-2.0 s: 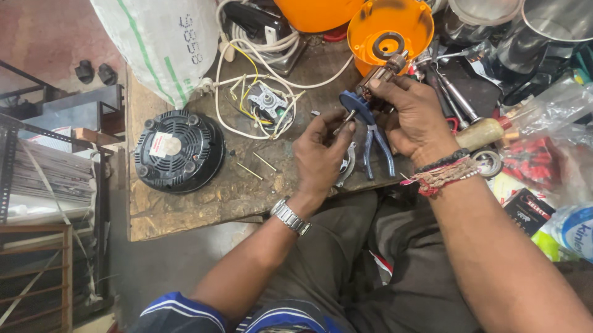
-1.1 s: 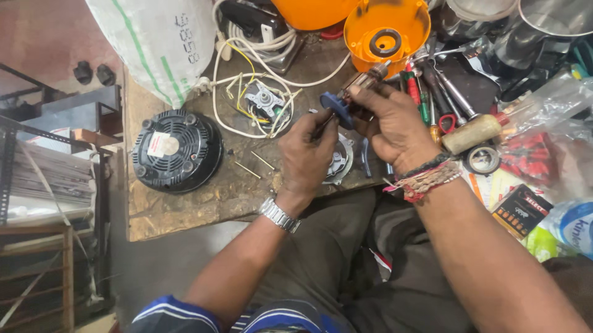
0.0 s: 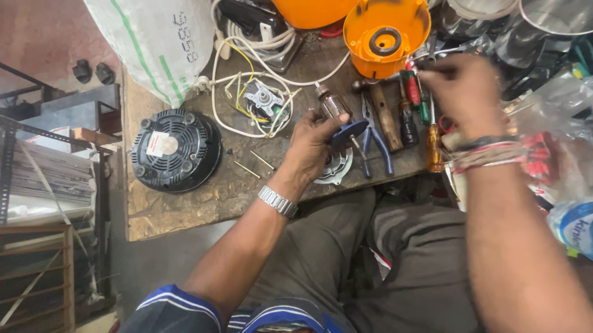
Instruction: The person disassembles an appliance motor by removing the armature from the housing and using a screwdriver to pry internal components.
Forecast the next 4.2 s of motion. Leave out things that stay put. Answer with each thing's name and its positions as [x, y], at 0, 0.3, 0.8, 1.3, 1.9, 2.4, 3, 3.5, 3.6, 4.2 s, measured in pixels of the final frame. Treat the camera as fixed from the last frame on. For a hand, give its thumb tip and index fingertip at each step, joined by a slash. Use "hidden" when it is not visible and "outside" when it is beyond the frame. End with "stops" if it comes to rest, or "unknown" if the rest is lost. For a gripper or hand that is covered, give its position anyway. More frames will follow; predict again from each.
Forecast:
motor armature with blue fan: [337, 115] [337, 115] [336, 108] [325, 78] [323, 71] [329, 75] [326, 69] [336, 64] stops
sandpaper piece, dark with tan back: [468, 86] [468, 86] [460, 71] [373, 113] [369, 120] [374, 115] [377, 124] [374, 129] [368, 113] [375, 133]
left hand: [342, 116]/[335, 109] [343, 116]/[334, 108] [343, 108]/[331, 99] [331, 67]/[325, 71] [330, 64]/[320, 66] [335, 66]/[322, 67] [323, 66]/[325, 59] [335, 53]/[338, 50] [329, 49]/[333, 50] [333, 49]/[341, 42]
right hand: [423, 79]/[435, 70] [477, 99]/[498, 97] [490, 72]/[493, 60] [397, 91]/[394, 82] [396, 102]/[383, 95] [377, 108]/[380, 96] [361, 96]/[356, 97] [369, 96]/[368, 88] [368, 97]/[369, 89] [364, 94]/[361, 90]

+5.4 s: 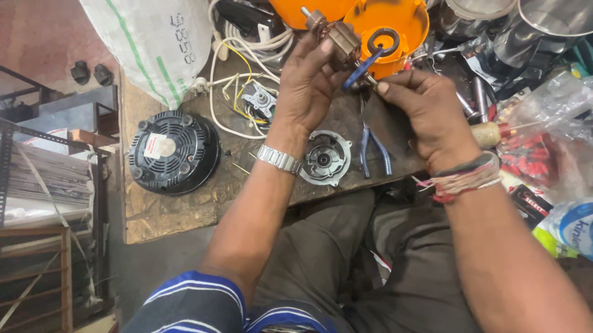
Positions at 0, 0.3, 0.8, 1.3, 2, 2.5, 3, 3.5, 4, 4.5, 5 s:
motor armature with blue fan: [345, 46] [337, 48] [345, 46] [344, 60] [351, 59] [348, 76] [353, 82] [381, 75] [387, 75] [373, 80] [365, 74]
sandpaper piece, dark with tan back: [389, 128] [397, 119] [389, 123] [377, 107] [383, 124] [390, 105] [395, 100] [435, 93] [435, 100] [418, 100] [395, 136]
left hand: [326, 45]/[327, 32] [327, 46]/[325, 38] [326, 36]/[317, 23] [342, 36]/[327, 33] [337, 56]/[332, 40] [338, 51]/[336, 54] [341, 60]/[345, 66] [370, 54]/[376, 54] [379, 47]/[381, 48] [361, 65]/[365, 62] [355, 55]/[358, 49]
right hand: [377, 89]/[377, 84] [378, 85]/[373, 84] [386, 84]/[388, 77] [380, 95]/[381, 88] [377, 88]/[377, 79] [389, 97]/[393, 89] [391, 96]/[398, 87] [422, 91]/[427, 83] [425, 98]/[431, 92] [405, 99]/[410, 90] [388, 101]/[387, 96]

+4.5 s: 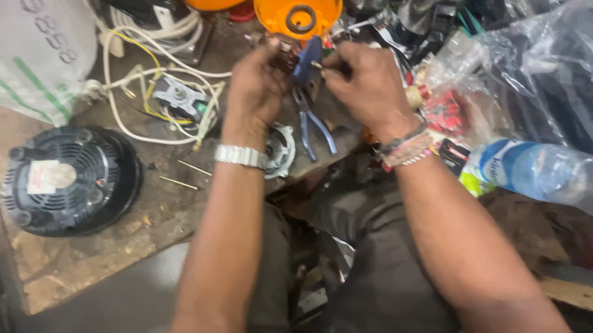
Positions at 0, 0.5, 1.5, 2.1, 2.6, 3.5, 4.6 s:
motor armature with blue fan: [290, 56] [280, 50] [280, 44] [285, 48] [280, 46] [277, 49] [275, 58]
sandpaper piece, dark with tan back: [339, 70] [324, 113] [314, 106] [329, 81] [321, 82] [323, 111] [381, 51]
left hand: [274, 39]/[278, 36] [265, 28]/[267, 22] [269, 14]/[267, 12] [271, 22]/[268, 21] [266, 22]/[264, 19] [265, 27]/[264, 26] [260, 33]/[257, 35]
right hand: [326, 72]/[329, 61] [310, 76]/[308, 71] [309, 63]/[315, 61] [314, 79]/[320, 69] [313, 77]/[319, 69] [308, 77]/[307, 73] [320, 66]/[324, 50]

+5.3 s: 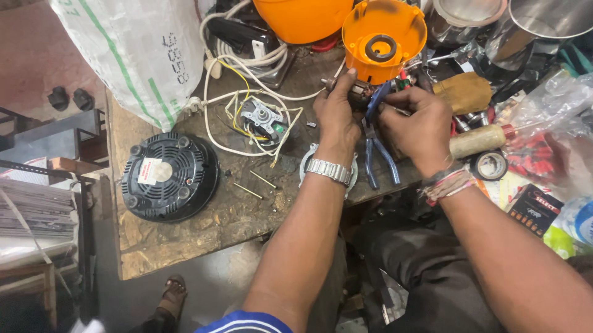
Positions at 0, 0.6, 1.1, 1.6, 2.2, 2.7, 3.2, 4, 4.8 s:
right hand: [386, 105]/[390, 100] [383, 116]/[386, 100] [385, 108]/[386, 98] [382, 104]/[385, 97] [383, 104]/[386, 97] [388, 107]/[391, 102] [384, 107]/[388, 100] [420, 105]/[393, 94] [413, 107]/[411, 102]

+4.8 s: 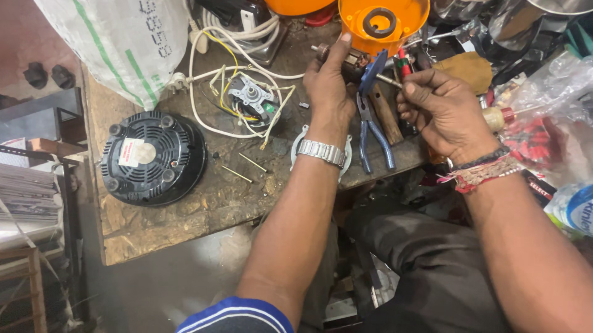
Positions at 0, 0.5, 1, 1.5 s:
motor armature with blue fan: [355, 64] [343, 63] stops
wooden-handled hammer: [383, 109] [383, 109] [379, 96] [412, 85]
left hand: [344, 41]/[339, 45] [333, 40]/[325, 47] stops
right hand: [412, 86]/[410, 82] [422, 91]/[423, 90] [372, 117]/[376, 105] [388, 96]/[380, 85]

